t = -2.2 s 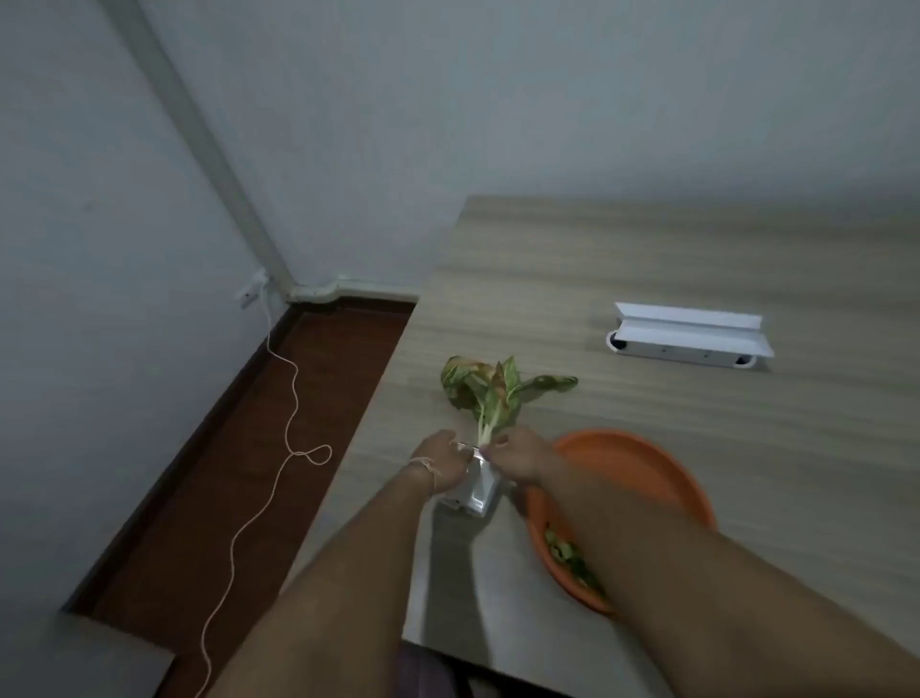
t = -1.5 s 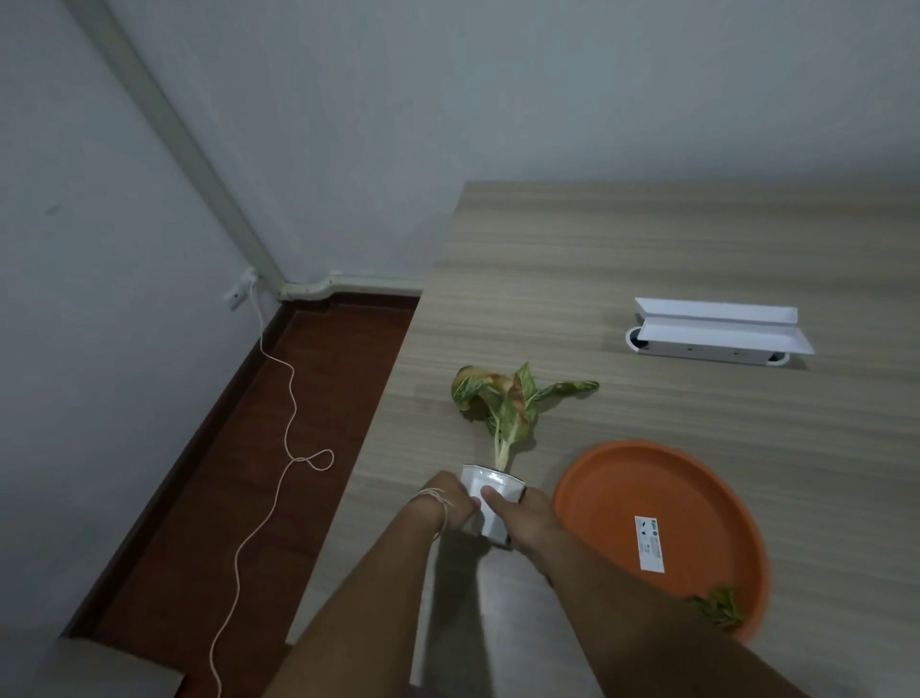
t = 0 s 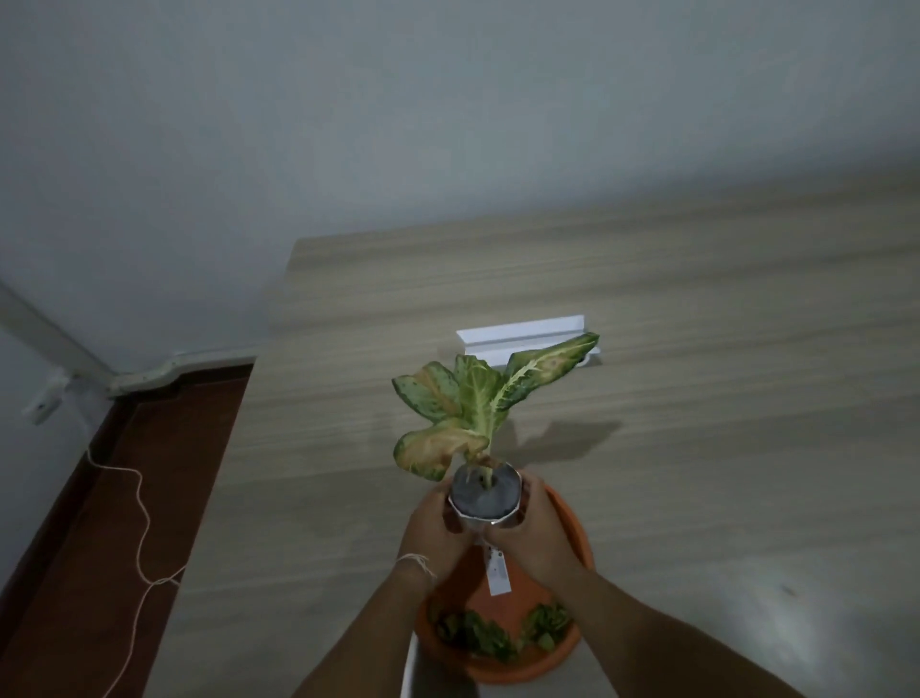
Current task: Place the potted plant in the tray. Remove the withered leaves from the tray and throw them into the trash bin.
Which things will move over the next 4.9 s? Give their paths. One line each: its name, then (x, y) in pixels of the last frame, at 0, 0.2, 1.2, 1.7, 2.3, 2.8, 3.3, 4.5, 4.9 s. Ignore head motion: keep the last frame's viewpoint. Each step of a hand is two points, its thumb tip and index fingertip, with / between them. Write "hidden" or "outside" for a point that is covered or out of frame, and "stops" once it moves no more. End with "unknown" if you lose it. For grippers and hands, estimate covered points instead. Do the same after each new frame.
potted plant with variegated leaves: (486, 453) (496, 468) stops
bunch of withered leaf scraps: (476, 633) (476, 633) (476, 633) (466, 626) (468, 631) (480, 582) (468, 585) outside outside
left hand: (483, 519)/(481, 483) (484, 520)/(486, 502) (455, 637)/(457, 611) (470, 640)/(465, 613) (468, 624)/(470, 619) (449, 590)/(459, 603) (438, 612)/(438, 606) outside outside
right hand: (470, 531)/(492, 483) (490, 540)/(511, 484) (501, 595)/(509, 583) (468, 646)/(470, 621) (463, 638)/(479, 635) (503, 587)/(498, 596) (497, 586)/(496, 589) outside outside

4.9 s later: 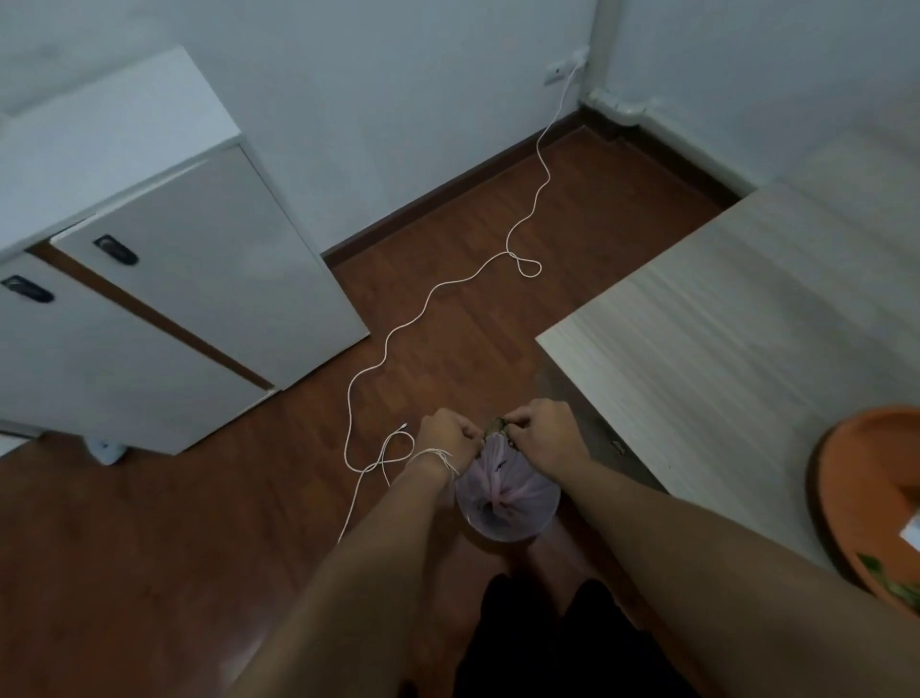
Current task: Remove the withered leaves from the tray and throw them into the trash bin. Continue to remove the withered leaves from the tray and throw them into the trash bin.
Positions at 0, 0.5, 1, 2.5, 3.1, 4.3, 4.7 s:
bunch of withered leaf scraps: (494, 429) (498, 466) (498, 507) stops
bunch of withered leaf scraps: (891, 581) (891, 581) (891, 581) (813, 560) (784, 541) (746, 451) (590, 385)
left hand: (479, 445)/(482, 443) (492, 450)/(492, 456) (496, 446)/(500, 445) (918, 585)/(903, 563) (916, 573)/(898, 574) (887, 480)/(878, 483) (643, 416)/(643, 420)
right hand: (513, 427)/(506, 429) (520, 448)/(531, 468) (555, 445)/(552, 438) (918, 605)/outside outside outside (748, 407)/(730, 404)

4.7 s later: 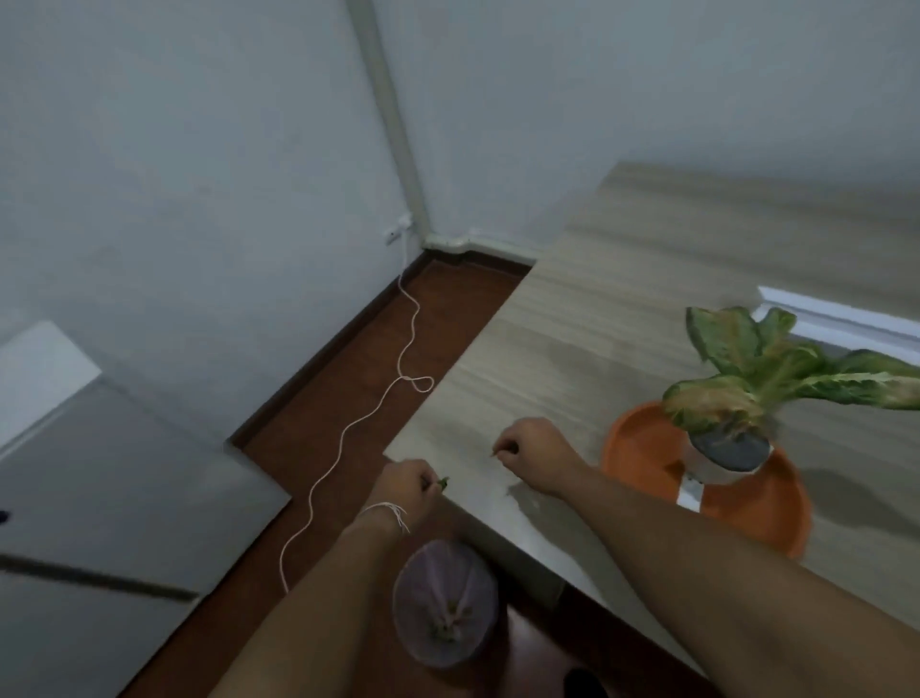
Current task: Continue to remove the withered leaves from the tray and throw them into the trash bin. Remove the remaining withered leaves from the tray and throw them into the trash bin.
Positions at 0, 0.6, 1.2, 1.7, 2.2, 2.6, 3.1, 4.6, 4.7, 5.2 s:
bunch of withered leaf scraps: (463, 472) (385, 544) (415, 542) (449, 622) stops
bunch of green leaf scraps and stems: (720, 551) (720, 551) (720, 551) (720, 551) (720, 551) (720, 551) hidden (716, 544) (724, 539) (715, 513)
left hand: (436, 488)/(436, 492) (325, 572)/(324, 574) (354, 559)/(358, 554) (351, 549)/(355, 544) (350, 544)/(355, 540) (382, 524)/(388, 522) (521, 462)/(524, 459) (735, 540)/(715, 545) (726, 536)/(709, 545) (670, 514)/(675, 518)
right hand: (502, 452)/(495, 454) (364, 534)/(361, 537) (382, 529)/(381, 532) (390, 538)/(390, 538) (404, 524)/(402, 523) (440, 499)/(438, 505) (614, 471)/(609, 475) (699, 557)/(695, 559) (732, 547)/(732, 552) (765, 520)/(749, 514)

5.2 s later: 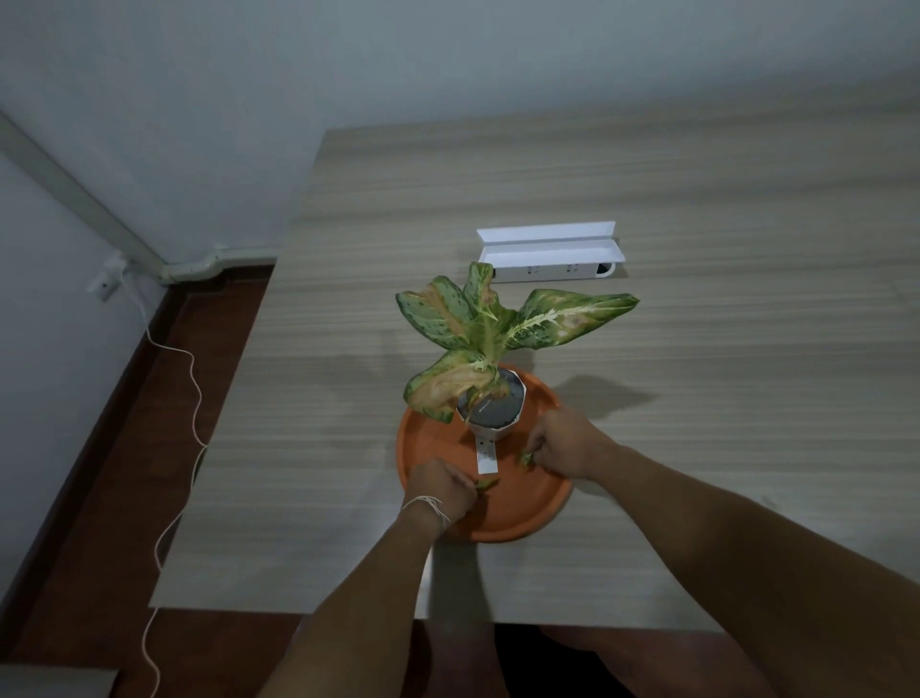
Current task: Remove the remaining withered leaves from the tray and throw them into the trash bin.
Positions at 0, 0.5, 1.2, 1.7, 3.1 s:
bunch of green leaf scraps and stems: (503, 475) (442, 488) (146, 675) outside (297, 693)
left hand: (468, 498)/(471, 503) (398, 505)/(404, 510) outside outside outside
right hand: (542, 456)/(530, 457) (489, 486)/(482, 485) (165, 641)/(162, 638) outside (323, 674)/(319, 677)

